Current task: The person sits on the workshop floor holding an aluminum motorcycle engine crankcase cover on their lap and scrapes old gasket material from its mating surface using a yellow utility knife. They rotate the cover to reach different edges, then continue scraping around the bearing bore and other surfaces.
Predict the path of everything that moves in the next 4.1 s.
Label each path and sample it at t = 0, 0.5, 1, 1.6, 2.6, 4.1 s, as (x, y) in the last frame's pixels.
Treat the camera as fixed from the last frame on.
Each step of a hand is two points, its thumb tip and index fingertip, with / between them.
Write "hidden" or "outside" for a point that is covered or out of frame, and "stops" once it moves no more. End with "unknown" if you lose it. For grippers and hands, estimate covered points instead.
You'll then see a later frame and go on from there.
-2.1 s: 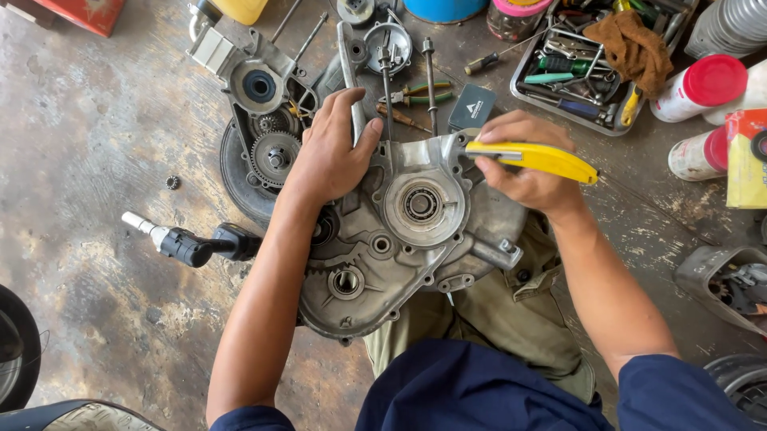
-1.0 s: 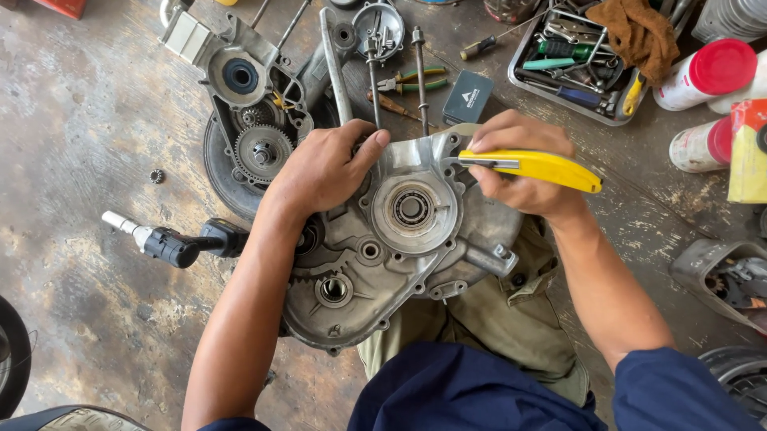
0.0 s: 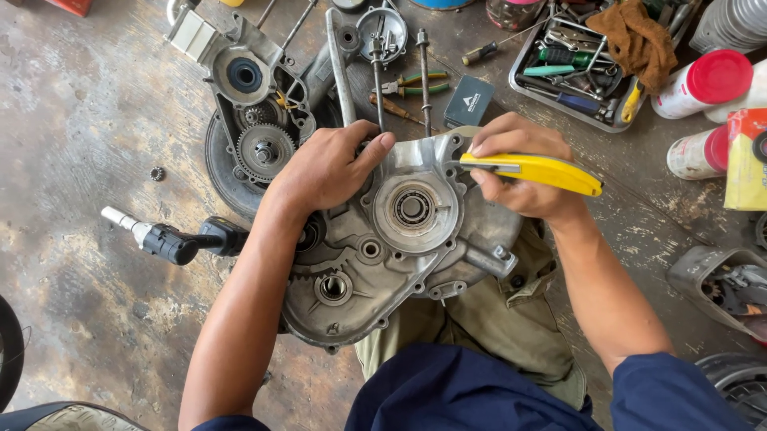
yellow utility knife: (533, 169) (541, 150) (541, 155) (552, 153) stops
left hand: (387, 135)/(378, 140) (388, 139)/(380, 141) (388, 140)/(380, 143) (421, 159)/(428, 111) (440, 85)/(451, 50) (429, 158)/(451, 130)
right hand: (469, 168)/(477, 160) (476, 155)/(482, 142) (470, 157)/(481, 143) (494, 139)/(508, 112) (507, 130)/(523, 108) (502, 132)/(517, 109)

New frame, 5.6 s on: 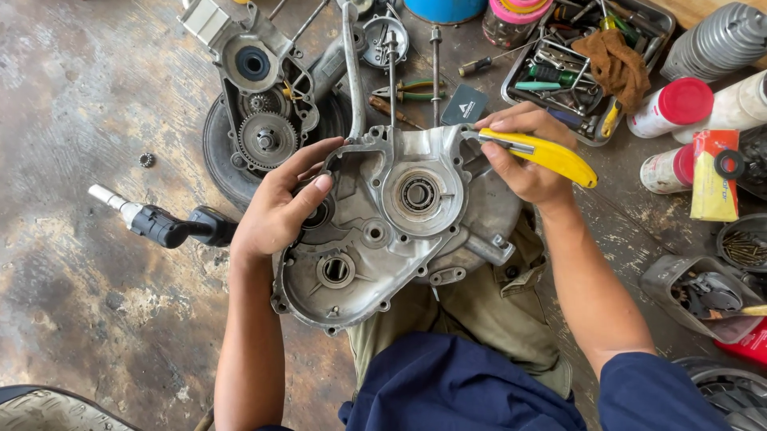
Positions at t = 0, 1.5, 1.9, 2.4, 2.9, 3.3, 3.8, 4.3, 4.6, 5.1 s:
yellow utility knife: (541, 152) (539, 141) (536, 148) (533, 145) (533, 150) (531, 147) (532, 147) (536, 160) (538, 167) (538, 170)
left hand: (326, 180)/(340, 140) (334, 194)/(341, 139) (334, 194)/(341, 141) (332, 195)/(339, 141) (330, 195)/(338, 139) stops
right hand: (482, 146)/(491, 129) (474, 145)/(482, 130) (475, 155)/(482, 137) (472, 150)/(479, 130) (472, 155)/(475, 138) (470, 152)/(473, 136) (468, 151)/(471, 136) (471, 159)/(478, 151) (473, 167)/(479, 158) (471, 174)/(478, 163)

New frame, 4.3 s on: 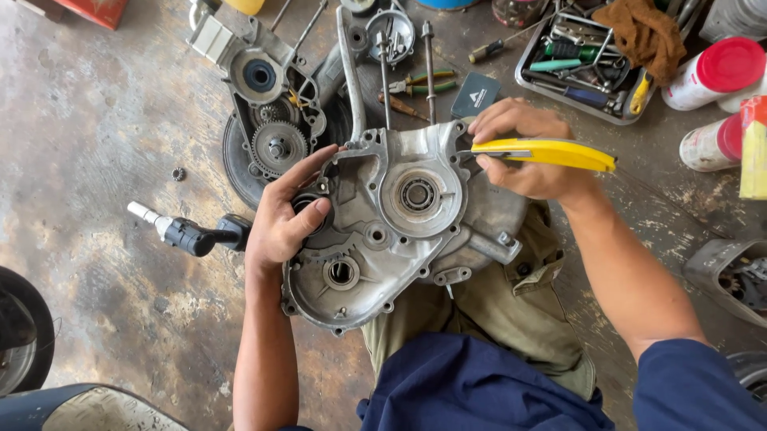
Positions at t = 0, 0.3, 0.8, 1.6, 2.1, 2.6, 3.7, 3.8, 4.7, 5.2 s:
aluminum crankcase cover: (395, 223) (396, 223) (394, 223) (399, 219) (400, 222) (397, 221) (397, 215) (397, 213) (393, 200) (393, 200)
yellow utility knife: (544, 152) (545, 159) (545, 163) (567, 179) (551, 189) (547, 193) (550, 172) (551, 169) (549, 166) (544, 174)
left hand: (330, 206)/(335, 148) (329, 206)/(336, 148) (329, 207)/(334, 152) (334, 204)/(341, 148) (334, 205)/(340, 148) (336, 209)/(334, 148) (352, 232)/(325, 178) (351, 230)/(324, 176) (346, 211)/(316, 164) (346, 209)/(316, 162)
right hand: (475, 156)/(481, 147) (477, 165)/(482, 155) (475, 172)/(481, 160) (498, 168)/(506, 155) (485, 180)/(492, 172) (481, 185)/(488, 174) (487, 167)/(493, 154) (489, 161)/(496, 152) (476, 168)/(485, 158) (476, 168)/(485, 159)

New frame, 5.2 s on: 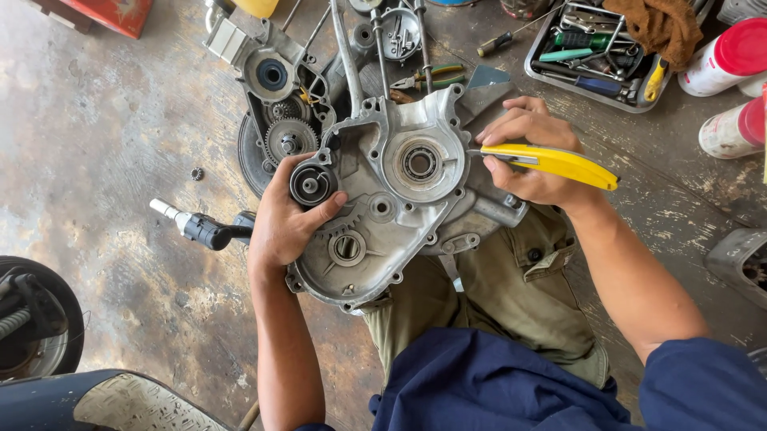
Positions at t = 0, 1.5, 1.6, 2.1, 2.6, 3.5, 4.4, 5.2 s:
yellow utility knife: (549, 160) (551, 145) (552, 148) (560, 138) (499, 115) (493, 112) (534, 146) (518, 158)
left hand: (354, 203)/(324, 159) (354, 207)/(323, 165) (354, 207)/(323, 165) (353, 207)/(322, 163) (352, 207)/(319, 165) (354, 210)/(324, 167) (358, 210)/(305, 149) (462, 234)/(457, 156)
right hand: (481, 158)/(489, 149) (485, 155)/(488, 143) (479, 166)/(486, 153) (485, 161)/(496, 139) (456, 152)/(459, 131) (458, 148)/(457, 129) (502, 124)/(502, 110) (491, 144)/(492, 128)

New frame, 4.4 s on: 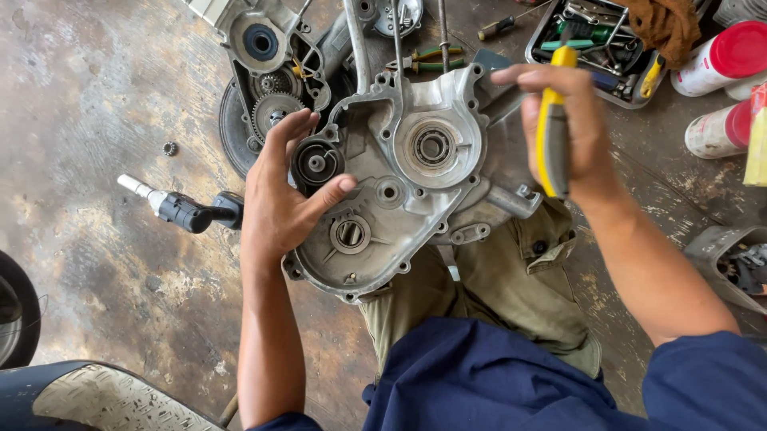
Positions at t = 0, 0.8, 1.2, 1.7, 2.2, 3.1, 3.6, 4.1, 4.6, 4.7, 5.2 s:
yellow utility knife: (555, 122) (535, 134) (541, 136) (582, 157) (564, 170) (565, 174) (564, 170) (561, 179) (565, 173) stops
left hand: (361, 183)/(303, 113) (467, 213)/(464, 131) (392, 48)/(364, 83) (334, 113)/(345, 83) (329, 121)/(339, 87) (328, 122)/(339, 90) stops
right hand: (521, 96)/(525, 80) (506, 118)/(511, 99) (512, 115)/(522, 93) (529, 148)/(524, 131) (502, 159)/(508, 152) (500, 163)/(506, 155) (497, 163)/(503, 154) (497, 167)/(505, 156) (500, 164)/(505, 153) (500, 161)/(506, 152) (501, 156)/(506, 148)

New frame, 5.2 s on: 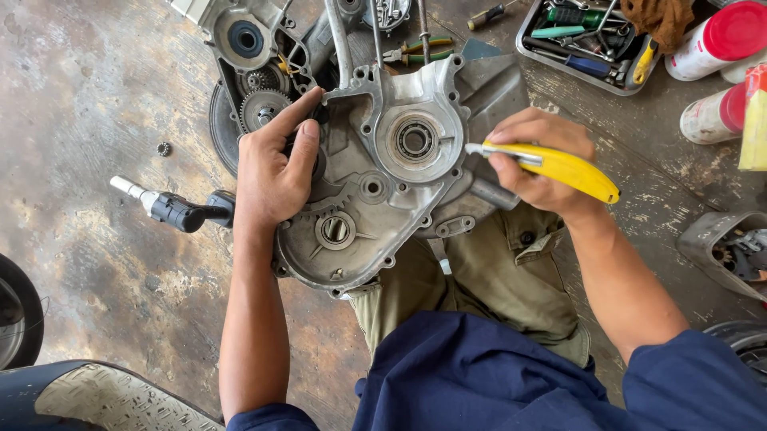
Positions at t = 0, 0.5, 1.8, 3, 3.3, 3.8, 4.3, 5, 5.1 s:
right hand: (489, 153)/(494, 144) (485, 164)/(492, 155) (486, 161)/(491, 155) (482, 163)/(485, 158) (481, 161)/(488, 157) (484, 154)/(490, 150) stops

